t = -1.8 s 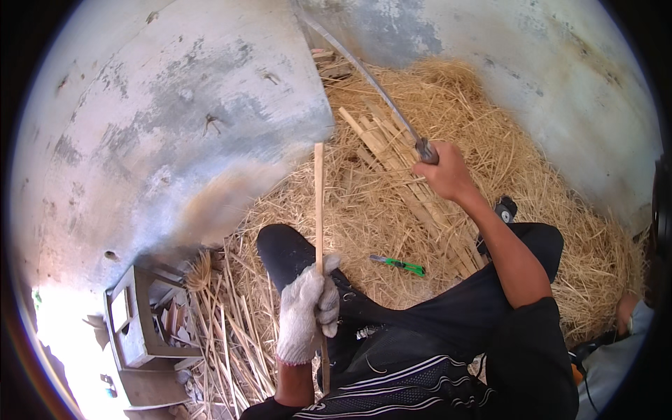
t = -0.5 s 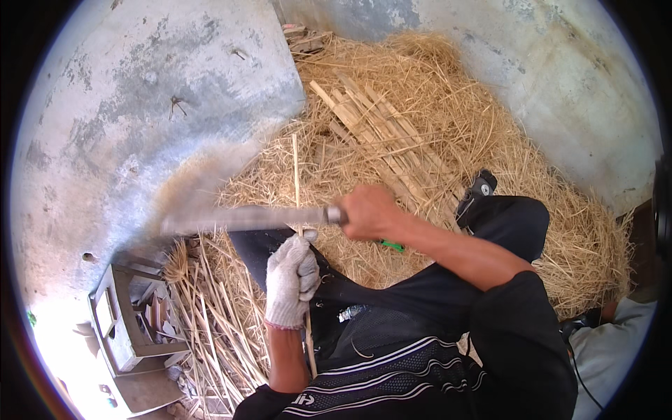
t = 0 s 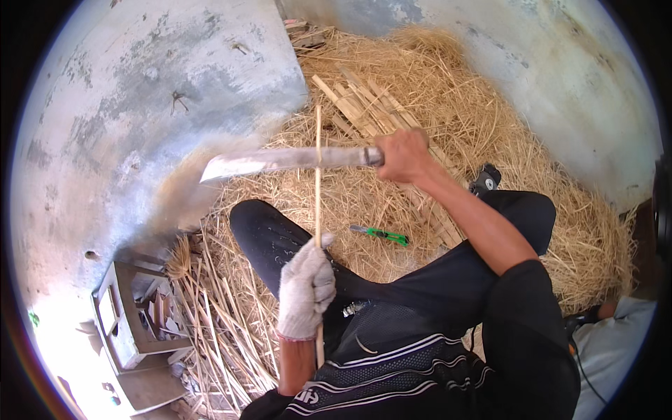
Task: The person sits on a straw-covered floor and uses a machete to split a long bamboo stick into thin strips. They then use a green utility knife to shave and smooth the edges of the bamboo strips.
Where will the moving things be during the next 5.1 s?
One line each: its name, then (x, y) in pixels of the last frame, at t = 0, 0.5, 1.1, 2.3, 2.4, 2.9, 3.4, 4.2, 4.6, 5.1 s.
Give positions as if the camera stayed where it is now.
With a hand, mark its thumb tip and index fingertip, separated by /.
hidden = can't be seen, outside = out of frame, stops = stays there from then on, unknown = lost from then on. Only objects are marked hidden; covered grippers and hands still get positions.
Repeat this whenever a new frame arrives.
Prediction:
machete: (307, 159) (300, 168) (306, 251) (361, 82) (444, 72) (289, 235) (432, 80) (288, 93) (296, 73) (311, 89)
long bamboo strip: (318, 229) (316, 233) (305, 230) (345, 254) (331, 262) (293, 227) (357, 280) (289, 223) (297, 216) (324, 213)
left hand: (318, 248)/(329, 239) (317, 261)/(328, 250) (309, 264)/(316, 257) (340, 303)/(349, 298) (332, 311)/(340, 303) (299, 280)/(302, 265) (342, 332)/(345, 321) (302, 280)/(299, 253) (302, 266)/(310, 252) (324, 256)/(328, 243)
right hand: (384, 169)/(384, 162) (385, 186)/(386, 180) (377, 217)/(375, 208) (393, 125)/(400, 129) (434, 98)/(435, 108) (380, 196)/(381, 190) (427, 99)/(426, 110) (387, 151)/(400, 143) (351, 169)/(372, 169) (321, 199)/(329, 208)

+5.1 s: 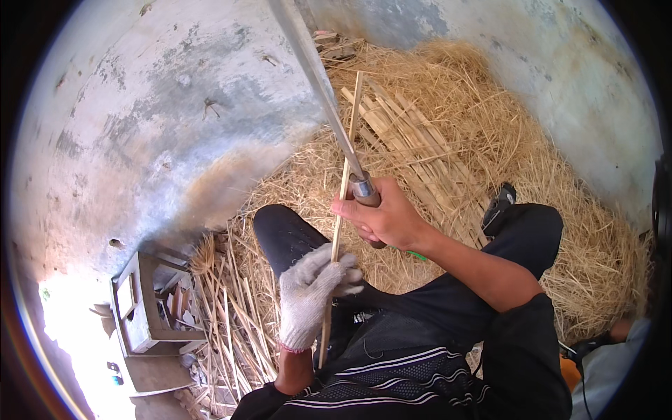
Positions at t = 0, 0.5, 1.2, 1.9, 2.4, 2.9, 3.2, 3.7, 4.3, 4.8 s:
machete: (328, 105) (353, 166) (359, 110) (369, 63) (257, 245) (456, 47) (321, 73) (366, 160) (418, 67) (267, 226)
long bamboo strip: (338, 220) (298, 204) (321, 228) (287, 193) (285, 191) (293, 222) (324, 193) (301, 180) (350, 224) (293, 179)
left hand: (335, 261)/(341, 250) (298, 243)/(315, 250) (322, 272)/(336, 278) (301, 243)/(306, 232) (292, 236)/(305, 237) (303, 262)/(317, 257) (332, 235)/(333, 219) (305, 225)/(324, 235) (340, 283)/(348, 302) (287, 231)/(309, 252)
right hand: (334, 207)/(342, 216) (354, 208)/(374, 214) (383, 142)/(390, 145) (366, 145)/(389, 159) (354, 213)/(356, 205) (429, 89)/(429, 100) (333, 165)/(343, 178) (346, 182)/(364, 189) (416, 92)/(418, 101) (367, 197)/(374, 191)

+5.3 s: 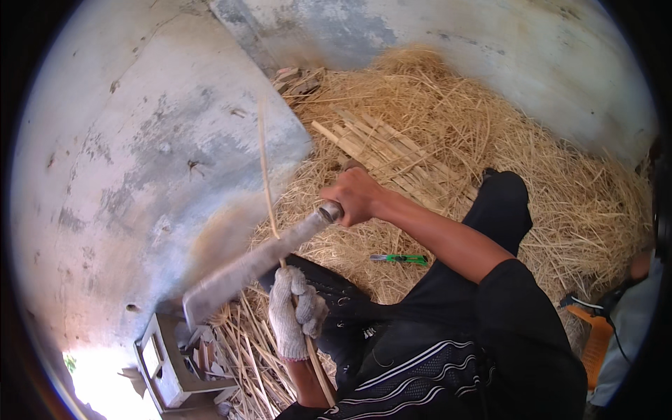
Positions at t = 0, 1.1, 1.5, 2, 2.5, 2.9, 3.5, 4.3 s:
machete: (273, 252) (252, 218) (403, 45) (245, 245) (391, 52) (267, 283) (241, 225) (364, 71)
long bamboo strip: (277, 237) (289, 228) (281, 239) (281, 217) (280, 250) (270, 232) (275, 242) (292, 260)
left hand: (279, 272)/(297, 287) (299, 274)/(315, 294) (292, 283)/(308, 299) (278, 280)/(300, 305) (286, 307)/(307, 332) (271, 283)/(291, 303) (275, 285)/(294, 313) (301, 312)/(309, 339)
right hand: (340, 206)/(342, 199) (344, 202)/(349, 197) (375, 102)/(384, 116) (341, 224)/(343, 213) (401, 110)/(406, 118) (354, 225)/(347, 225) (348, 210)/(353, 205) (374, 116)/(380, 124)

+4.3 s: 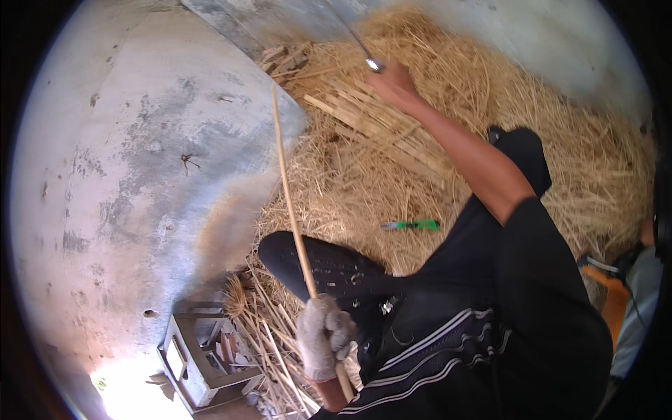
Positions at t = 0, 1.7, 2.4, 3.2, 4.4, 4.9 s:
machete: (353, 35) (264, 196) (357, 44) (336, 59) outside outside
long bamboo strip: (298, 241) (285, 210) (269, 218) (335, 199) (338, 168) (342, 163)
left hand: (313, 297)/(325, 324) (284, 250)/(305, 281) (274, 274)/(297, 309) (321, 245)/(373, 248) (349, 273)/(355, 264) (344, 269)/(348, 258)
right hand: (369, 80)/(376, 88) (352, 178)/(354, 170) (364, 88)/(382, 96) (330, 132)/(333, 138) (348, 105)/(333, 104) (353, 92)/(339, 93)

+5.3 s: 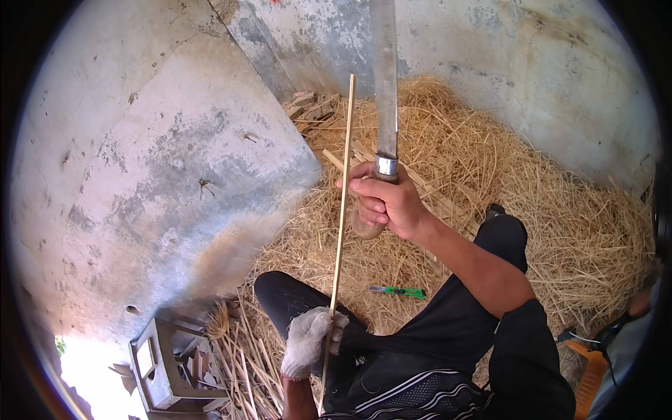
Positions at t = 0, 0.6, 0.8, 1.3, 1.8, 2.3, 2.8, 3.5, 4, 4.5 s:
machete: (386, 89) (280, 237) (286, 239) (340, 96) (275, 133) (333, 120) (324, 124) (294, 206) (228, 218) (248, 253)
long bamboo strip: (340, 239) (290, 249) (291, 258) (298, 268) (301, 266) (142, 275) (166, 236) (246, 227) (271, 216) (261, 243)
left hand: (324, 311)/(339, 320) (288, 307)/(305, 317) (295, 318)/(310, 330) (307, 336)/(311, 343) (314, 333)/(312, 337) (135, 275)/(133, 260) (95, 246)/(92, 231) (160, 210)/(166, 209) (267, 254)/(227, 234) (266, 247)/(251, 234)
right hand: (353, 184)/(343, 183) (378, 213)/(372, 207) (370, 205)/(370, 203) (383, 153)/(391, 164) (372, 174)/(377, 170) (369, 160)/(382, 166) (355, 172)/(372, 179) (364, 236)/(368, 236) (371, 262)/(375, 258) (365, 305)/(368, 302)

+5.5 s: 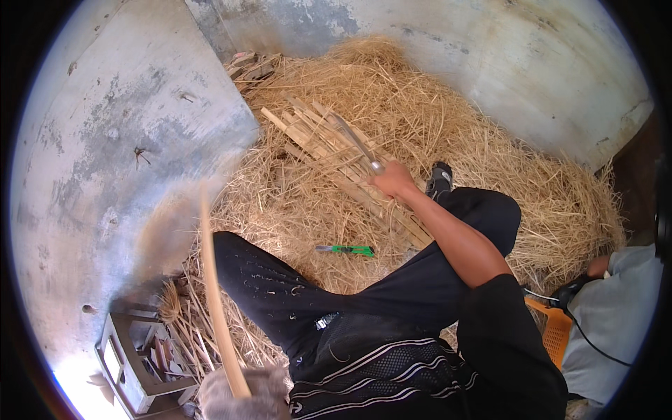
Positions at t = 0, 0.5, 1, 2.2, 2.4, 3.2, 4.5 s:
machete: (359, 145) (433, 111) (507, 170) (439, 168) stops
long bamboo strip: (215, 310) (252, 266) (246, 236) (208, 243) (197, 248) (208, 256) (220, 263)
green utility knife: (348, 249) (348, 249) (348, 249) (343, 248) (343, 250) (296, 167) (209, 302)
left hand: (279, 419)/(260, 394) (218, 379)/(207, 357) (227, 307)/(212, 299) (203, 291)/(196, 289) (190, 282)/(187, 285) (215, 291)/(193, 288) (211, 300)/(197, 291)
right hand: (372, 182)/(382, 183) (451, 138)/(472, 144) (521, 182)/(530, 175) (361, 251)/(363, 248) (363, 256)/(365, 252) (328, 174)/(327, 157) (267, 331)/(248, 297)

